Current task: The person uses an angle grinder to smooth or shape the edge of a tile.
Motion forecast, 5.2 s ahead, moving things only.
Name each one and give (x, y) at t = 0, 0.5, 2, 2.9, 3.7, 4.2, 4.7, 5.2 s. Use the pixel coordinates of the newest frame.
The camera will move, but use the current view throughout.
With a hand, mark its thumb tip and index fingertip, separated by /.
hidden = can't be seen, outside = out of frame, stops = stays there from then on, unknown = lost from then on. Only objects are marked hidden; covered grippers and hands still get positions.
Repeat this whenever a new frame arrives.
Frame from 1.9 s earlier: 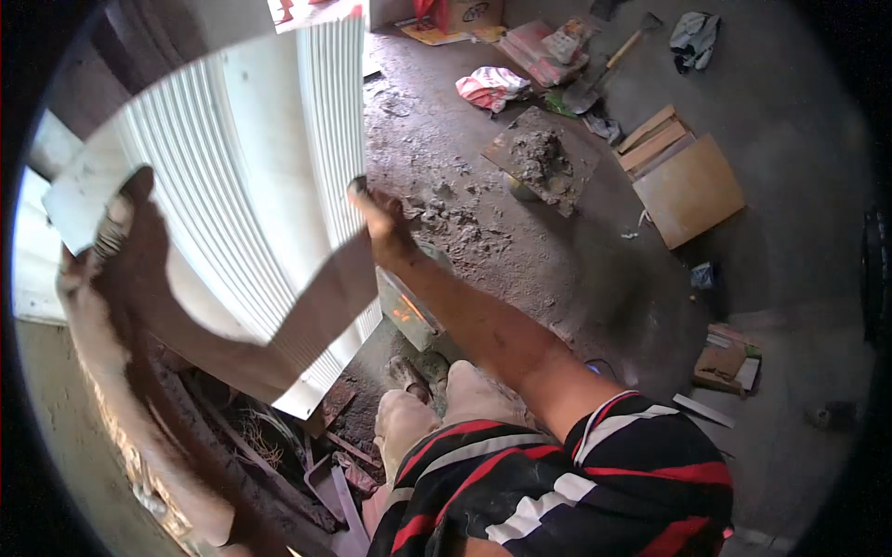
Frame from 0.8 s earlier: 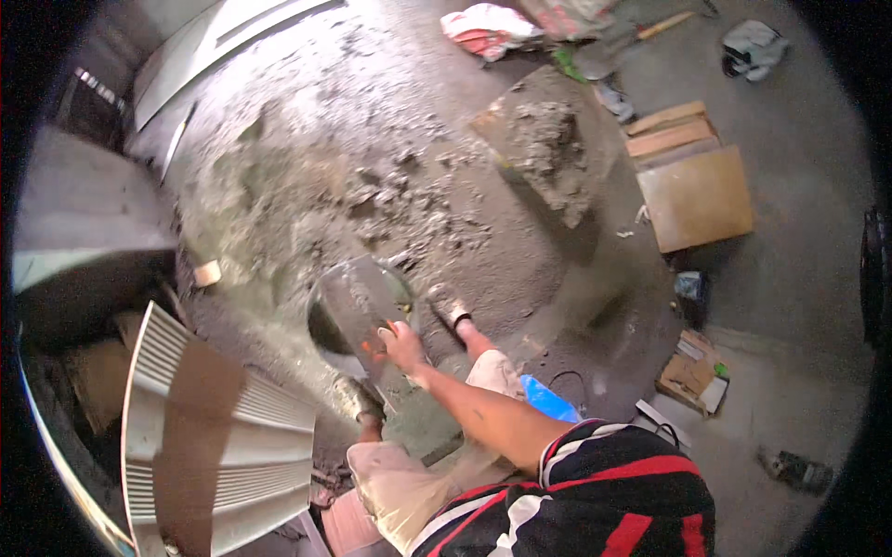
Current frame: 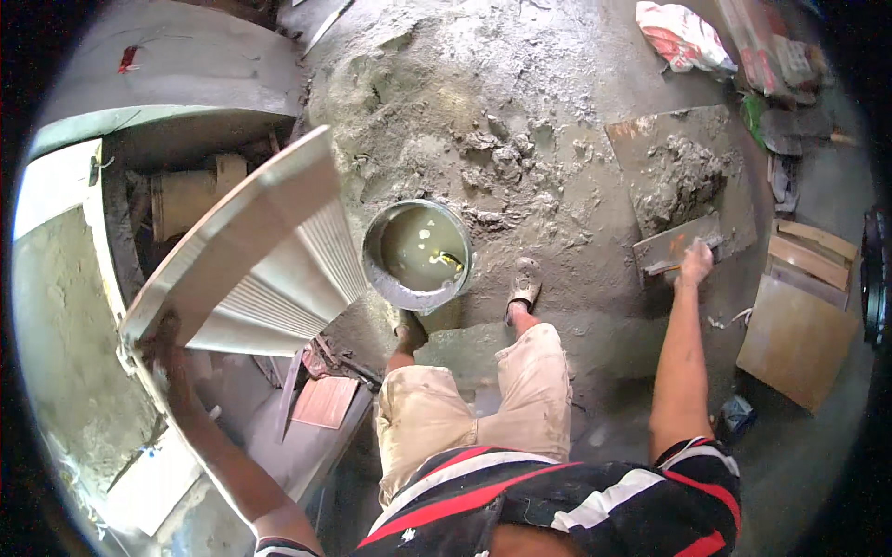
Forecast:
white ribbed tile: (258, 265) (369, 245) (431, 269) (413, 282) stops
left hand: (165, 336)/(163, 307) (287, 216)/(291, 197) (465, 178)/(451, 161) (394, 347)/(419, 338) (329, 366)/(361, 355) (366, 493)/(370, 453) (444, 471)/(464, 434) (516, 529)/(510, 503)
right hand: (695, 236)/(697, 236) (458, 246)/(442, 247) (508, 262)/(496, 267) (469, 352)/(478, 336) (451, 374)/(451, 351) (440, 258)/(450, 289) (396, 447)/(403, 417) (474, 448)/(459, 437)

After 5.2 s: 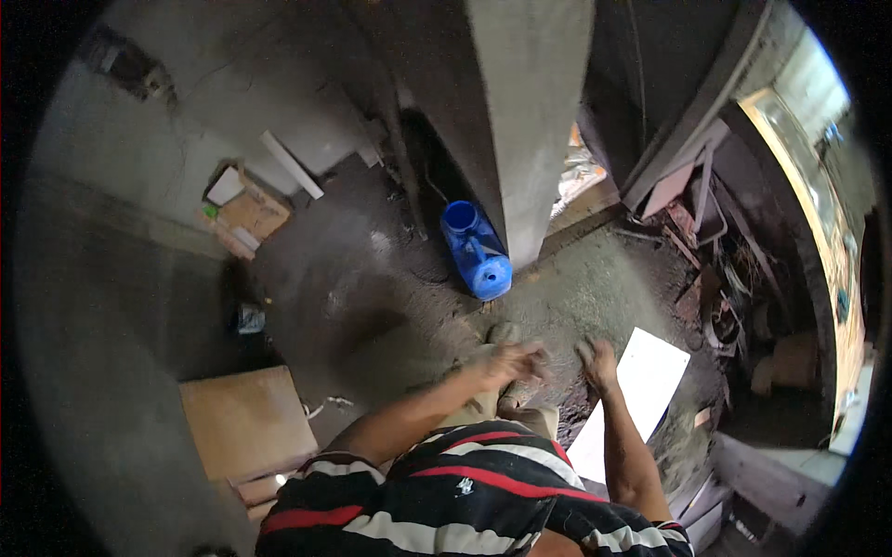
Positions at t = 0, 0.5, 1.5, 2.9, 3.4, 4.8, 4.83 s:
corded angle grinder: hidden (391, 191) (391, 191) (355, 238) (357, 270) (596, 469) (600, 469)
left hand: (536, 343)/(547, 354) (373, 352)/(366, 341) (337, 253)/(345, 248) (374, 258)/(377, 261) (355, 313)/(376, 312) (564, 467)/(564, 468) (568, 467)/(567, 467)
right hand: (579, 347)/(588, 337) (551, 364)/(552, 363) (382, 242)/(387, 242) (372, 282)/(382, 279) (374, 325)/(379, 325) (581, 475)/(582, 458) (585, 475)/(586, 458)

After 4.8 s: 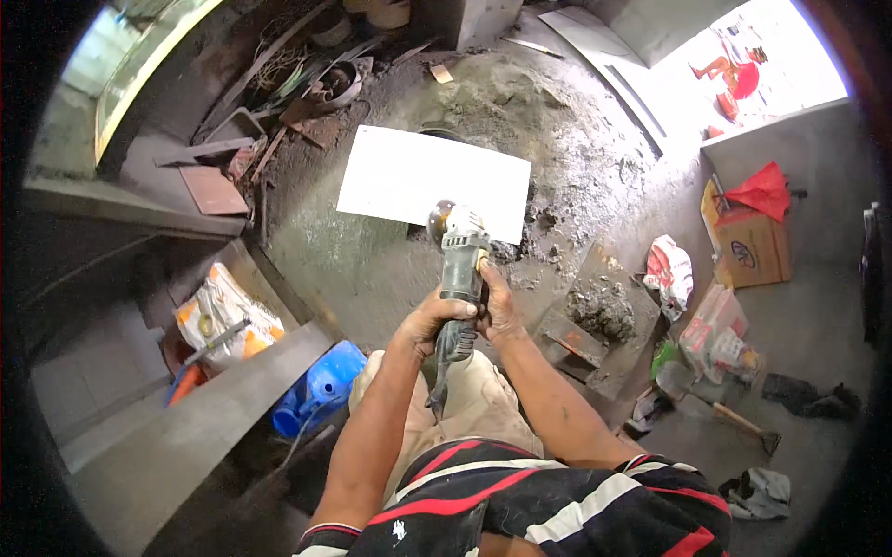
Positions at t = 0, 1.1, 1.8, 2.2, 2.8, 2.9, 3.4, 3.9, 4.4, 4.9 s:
corded angle grinder: (461, 267) (436, 159) (450, 152) (427, 144) (409, 144) (410, 146) (417, 144) (419, 146) (419, 162) (370, 159)
left hand: (469, 308)/(481, 291) (441, 186)/(448, 189) (456, 167)/(458, 171) (430, 159)/(437, 163) (411, 154)/(417, 158) (410, 158)/(416, 160) (421, 152)/(425, 156) (421, 151)/(427, 162) (421, 171)/(425, 178) (370, 162)/(373, 175)
right hand: (487, 264)/(466, 267) (463, 163)/(442, 167) (474, 154)/(454, 157) (450, 144)/(434, 150) (431, 142)/(417, 148) (431, 142)/(417, 148) (440, 138)/(422, 144) (437, 141)/(418, 150) (442, 157)/(426, 160) (434, 325)/(456, 310)

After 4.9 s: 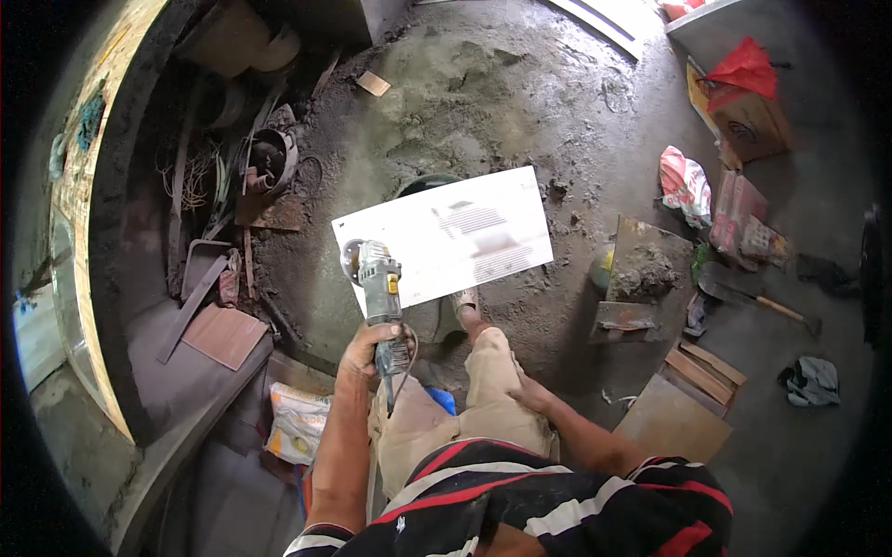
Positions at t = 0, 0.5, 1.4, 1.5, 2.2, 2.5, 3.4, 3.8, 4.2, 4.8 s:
corded angle grinder: (381, 295) (412, 308) (434, 286) (427, 281) (397, 282) (390, 285) (415, 278) (438, 276) (449, 257) (434, 190)
left hand: (396, 328)/(404, 329) (422, 340)/(429, 337) (450, 319)/(452, 296) (443, 314)/(446, 296) (413, 314)/(421, 306) (410, 315)/(416, 305) (434, 317)/(437, 295) (455, 315)/(453, 297) (438, 310)/(438, 309) (359, 255)/(360, 258)
right hand: (514, 391)/(524, 361) (461, 313)/(454, 318) (456, 271)/(439, 270) (449, 269)/(431, 271) (418, 269)/(400, 282) (412, 271)/(397, 280) (438, 262)/(419, 269) (430, 277)/(430, 277) (437, 263)/(439, 260) (428, 204)/(447, 197)

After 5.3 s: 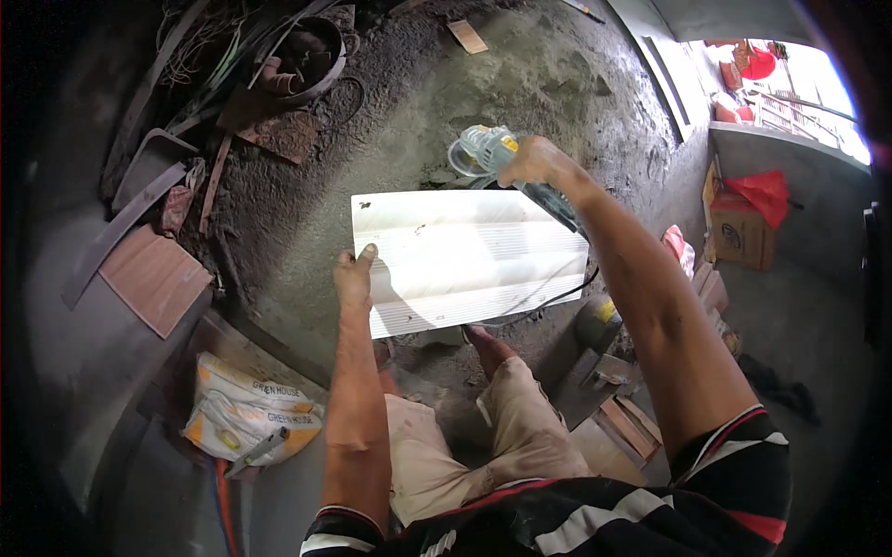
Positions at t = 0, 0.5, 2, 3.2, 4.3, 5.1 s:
corded angle grinder: (513, 164) (489, 162) (484, 159) (491, 159) (486, 157) (480, 159)
left hand: (373, 247)/(367, 248) (376, 254)/(369, 250) (385, 267)/(379, 262) (384, 267)/(377, 261) (380, 283)/(376, 284) (380, 284)/(375, 285)
right hand: (505, 182)/(522, 171) (489, 181)/(507, 168) (484, 180)/(496, 161) (496, 180)/(502, 162) (490, 173)/(495, 155) (484, 178)/(491, 158)

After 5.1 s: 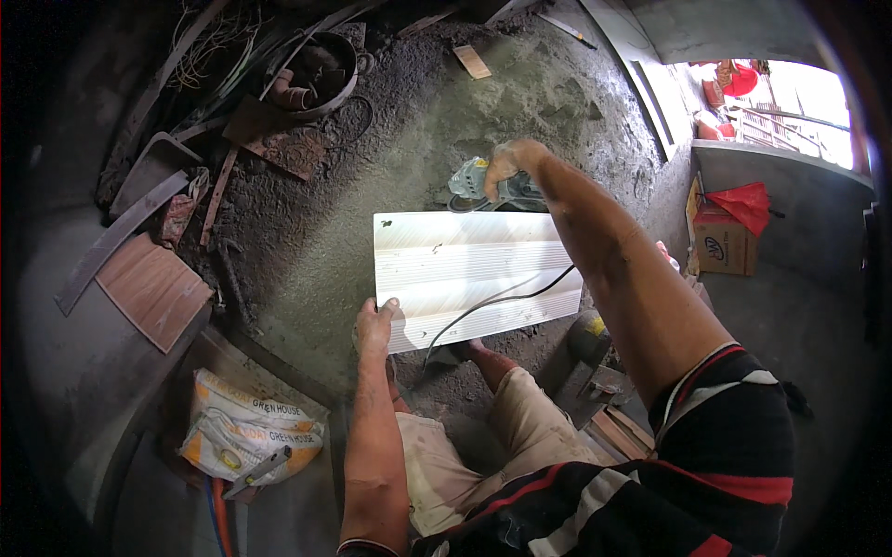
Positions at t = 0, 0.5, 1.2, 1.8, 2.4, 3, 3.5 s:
corded angle grinder: (495, 184) (496, 180) (495, 180) (487, 179) (484, 177) (481, 171) (477, 175)

